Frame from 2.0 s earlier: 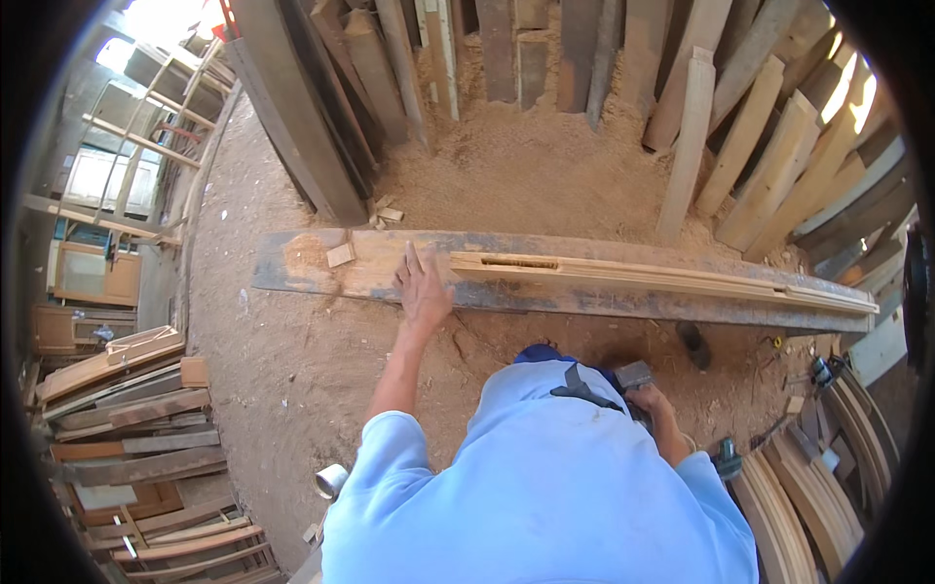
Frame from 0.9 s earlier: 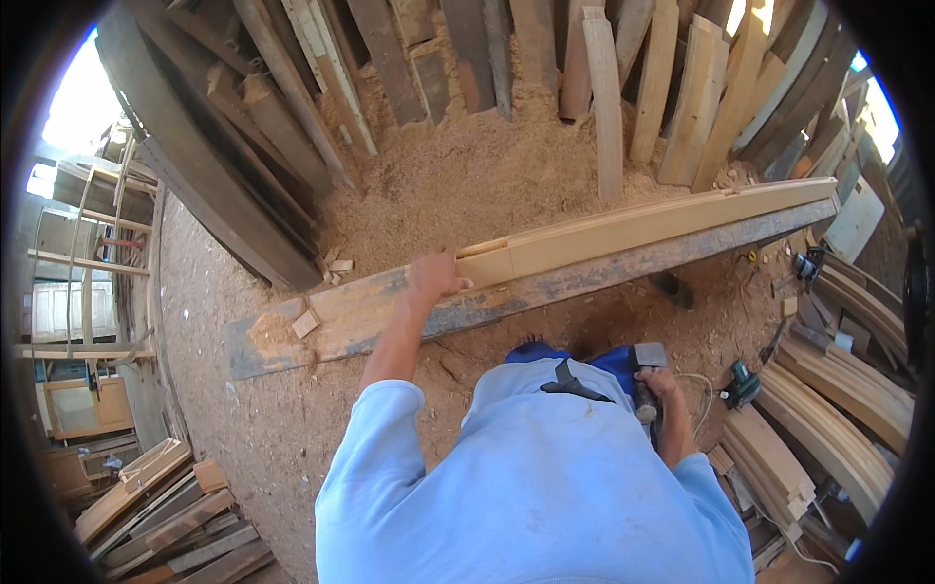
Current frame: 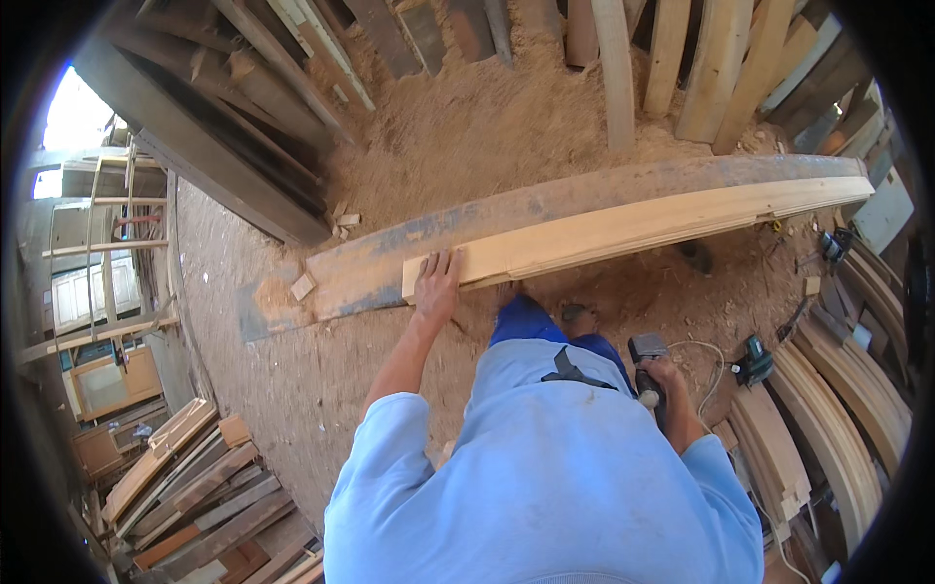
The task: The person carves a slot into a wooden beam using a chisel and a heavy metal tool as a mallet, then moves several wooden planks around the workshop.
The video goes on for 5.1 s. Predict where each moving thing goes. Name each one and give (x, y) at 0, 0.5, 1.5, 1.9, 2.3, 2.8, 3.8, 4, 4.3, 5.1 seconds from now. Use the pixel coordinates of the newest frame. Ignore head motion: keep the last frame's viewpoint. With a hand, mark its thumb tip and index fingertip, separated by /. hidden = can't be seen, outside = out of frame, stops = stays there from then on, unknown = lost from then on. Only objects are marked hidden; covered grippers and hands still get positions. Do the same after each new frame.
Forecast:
long pale wooden beam with slots: (636, 228) (630, 213) (671, 188) (676, 183) (628, 188) stops
chisel with wooden handle: (646, 388) (624, 345) (535, 403) (474, 378) (432, 351) (419, 340) (542, 195) stops
heavy metal hatchet with dark handle: (647, 350) (656, 306) (598, 393) (543, 372) (504, 359) (494, 351) (459, 341) (460, 338) (575, 305) (603, 214)
left hand: (450, 279)/(458, 251) (451, 264)/(460, 244) (461, 240)/(477, 216) (464, 232)/(481, 210) (464, 228)/(485, 204) (445, 293)/(480, 265) (566, 221)/(556, 206) (564, 220)/(559, 206) (559, 223)/(559, 208) (554, 223)/(565, 211)
right hand: (639, 366)/(645, 365) (639, 311)/(635, 311) (567, 388)/(564, 384) (510, 363)/(504, 360) (476, 345)/(471, 342) (464, 333)/(461, 333) (441, 306)/(439, 310) (441, 302)/(440, 305) (513, 272)/(523, 295) (560, 256)/(583, 269)

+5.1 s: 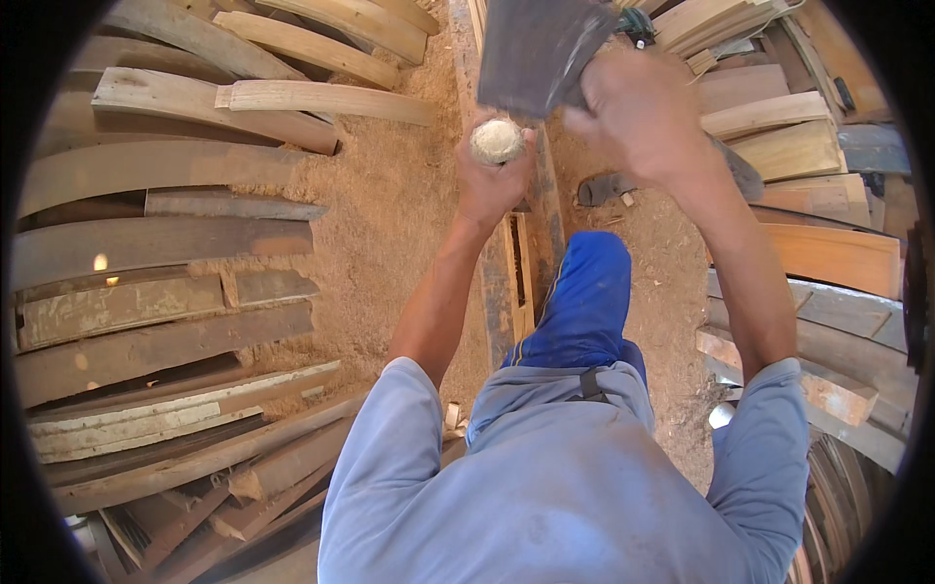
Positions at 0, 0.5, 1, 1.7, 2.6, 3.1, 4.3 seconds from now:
long pale wooden beam with slots: (481, 51) (481, 51) (481, 51) (481, 51) (481, 51) (481, 51) (477, 127)
chisel with wooden handle: (498, 145) (498, 159) (492, 162) (503, 143) (527, 157) (492, 200) (639, 267)
heavy metal hatchet with dark handle: (544, 61) (534, 92) (528, 93) (641, 78) (561, 100) (640, 143) (663, 213)
left hand: (533, 134)/(520, 123) (538, 142)/(526, 129) (528, 151)/(517, 134) (542, 127)/(523, 130) (551, 150)/(544, 134) (538, 173)/(518, 157) (484, 275)/(478, 257)
right hand: (582, 110)/(596, 93) (586, 133)/(602, 117) (577, 140)/(592, 125) (620, 135)/(621, 113) (590, 130)/(617, 128) (603, 177)/(607, 185) (650, 232)/(623, 223)

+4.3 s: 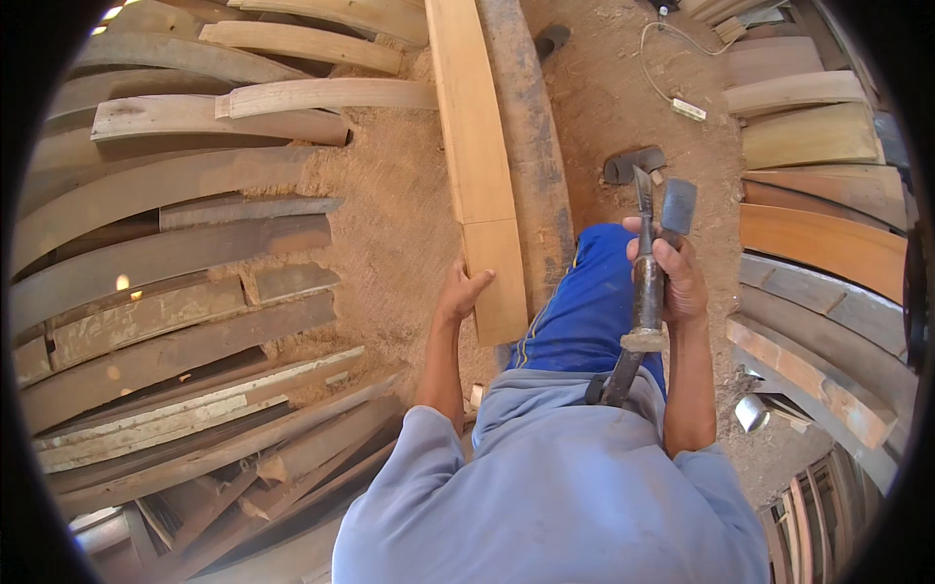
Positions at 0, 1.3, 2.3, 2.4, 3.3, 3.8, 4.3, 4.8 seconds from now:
long pale wooden beam with slots: (473, 117) (458, 113) (430, 127) stops
chisel with wooden handle: (646, 277) (637, 259) (626, 268) (618, 271) (473, 149) (463, 174) (468, 170) (462, 164)
heavy metal hatchet with dark handle: (676, 216) (660, 202) (647, 204) (639, 203) (742, 150) (541, 104) (504, 93) (481, 91)
left hand: (492, 271)/(487, 250) (527, 271)/(492, 232) (549, 263)/(508, 214) (597, 293)/(586, 236) (505, 125)/(488, 139) (506, 159)/(494, 139) (506, 158)/(499, 136) (498, 156)/(489, 137)
right hand: (659, 241)/(633, 224) (643, 227)/(623, 218) (632, 230)/(619, 221) (624, 231)/(614, 224) (622, 221)/(627, 158) (541, 178)/(555, 152) (546, 153)/(561, 131) (546, 140)/(556, 116)

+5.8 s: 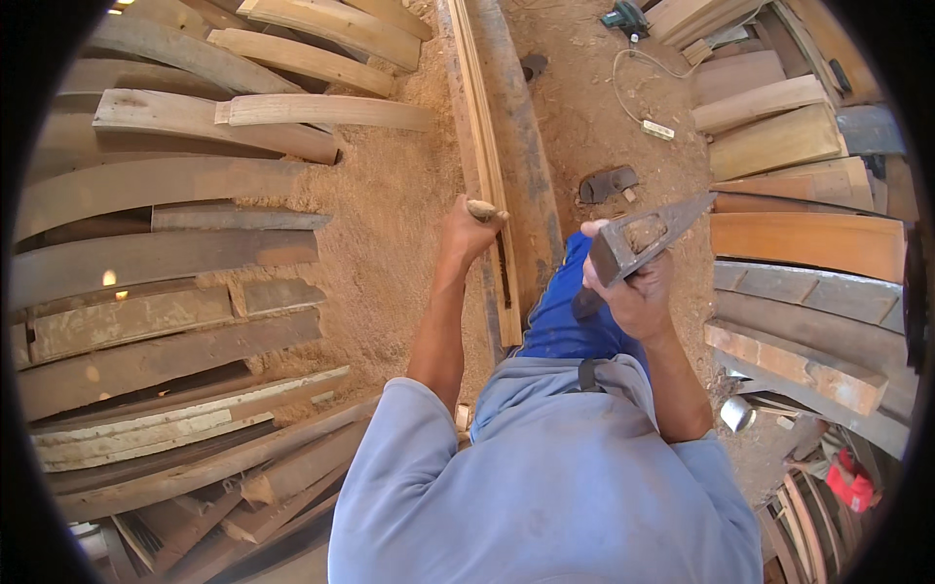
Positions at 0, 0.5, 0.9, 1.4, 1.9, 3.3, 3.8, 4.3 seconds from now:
long pale wooden beam with slots: (484, 124) (518, 112) (537, 101) outside (581, 132) (511, 171) (518, 221) (522, 206)
chisel with wooden handle: (484, 212) (497, 275) (500, 273) (393, 304) (229, 354) (637, 389) (635, 425) (628, 399)
heavy metal hatchet with dark handle: (637, 245) (676, 292) (732, 338) (832, 266) (727, 243) (668, 329) (669, 365) (665, 334)
left hand: (508, 217)/(485, 212) (516, 283)/(496, 274) (517, 281)/(498, 276) (524, 321)/(502, 312) (244, 332)/(221, 332) (542, 337)/(510, 303) (547, 348)/(510, 315) (570, 365)/(547, 334)
right hand: (588, 264)/(587, 230) (628, 299)/(638, 269) (681, 357)/(690, 303) (797, 303)/(793, 248) (695, 285)/(685, 278) (649, 369)/(647, 363) (648, 404)/(640, 397) (641, 376)/(629, 368)

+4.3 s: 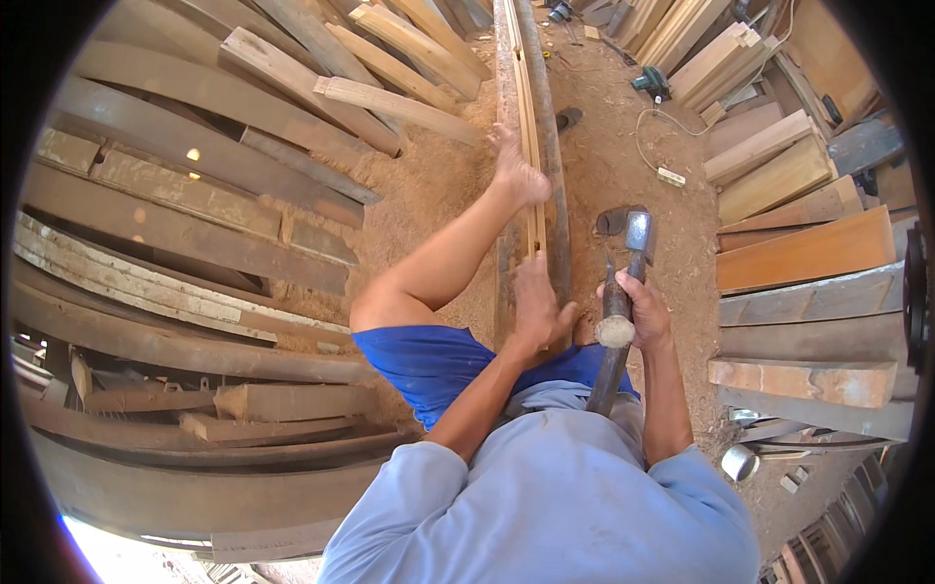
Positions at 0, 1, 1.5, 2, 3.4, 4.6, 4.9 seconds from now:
chisel with wooden handle: (614, 307) (555, 187) (560, 196) (534, 223) (522, 195) (567, 224) (551, 223)
heavy metal hatchet with dark handle: (638, 238) (755, 196) (674, 185) (564, 191) (605, 252) (629, 170) (587, 188)
left hand: (564, 302)/(544, 257) (577, 196)/(567, 188) (581, 204)/(571, 198) (563, 219)/(553, 215) (548, 194)/(541, 192) (583, 231)/(575, 223) (579, 215)/(569, 209)
right hand: (621, 274)/(613, 278) (703, 227)/(710, 200) (620, 213)/(630, 203) (586, 213)/(601, 211) (576, 283)/(582, 265) (623, 215)/(636, 205) (603, 210)/(614, 201)

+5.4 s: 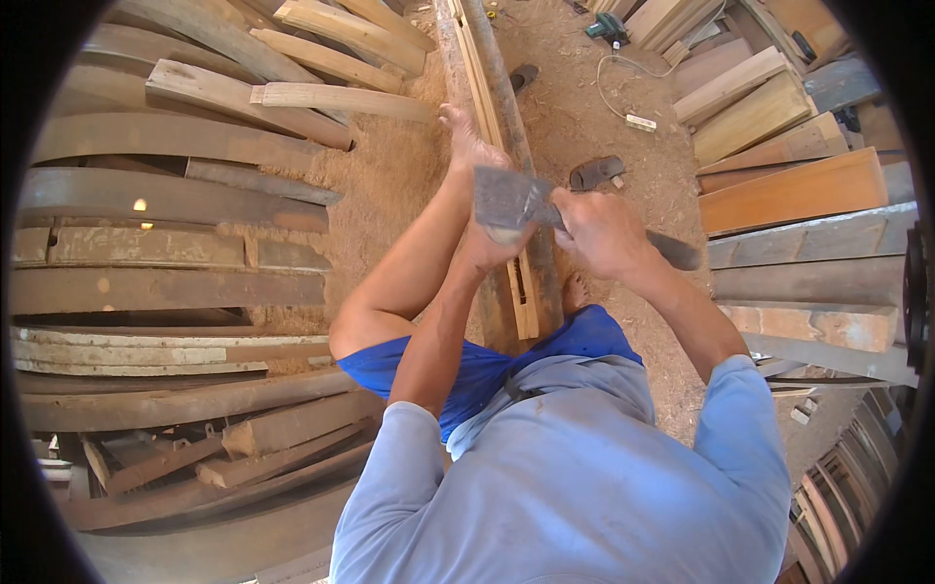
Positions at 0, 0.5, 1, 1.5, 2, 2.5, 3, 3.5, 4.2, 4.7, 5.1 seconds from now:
chisel with wooden handle: (504, 232) (505, 223) (499, 182) (523, 174) (541, 203) (512, 193) (525, 182) (513, 206) (497, 227) (501, 238) (501, 184)
heavy metal hatchet with dark handle: (517, 200) (549, 167) (637, 146) (797, 146) (629, 127) (593, 141) (742, 121) (695, 109) (524, 191) (532, 196) (657, 157)
left hand: (535, 216)/(523, 216) (532, 223)/(524, 217) (530, 177)/(517, 173) (549, 177)/(536, 172) (560, 204)/(551, 200) (539, 191)/(528, 186) (547, 184)/(536, 182) (537, 203)/(528, 198) (532, 211)/(519, 212) (533, 221)/(530, 207) (529, 182)/(519, 178)
right hand: (563, 218)/(567, 197) (555, 207)/(557, 177) (606, 230)/(612, 206) (714, 181)/(729, 174) (611, 178)/(622, 169) (576, 213)/(585, 187) (652, 165)/(664, 164) (600, 159)/(609, 144) (571, 227)/(567, 201) (574, 244)/(574, 217) (618, 234)/(625, 208)

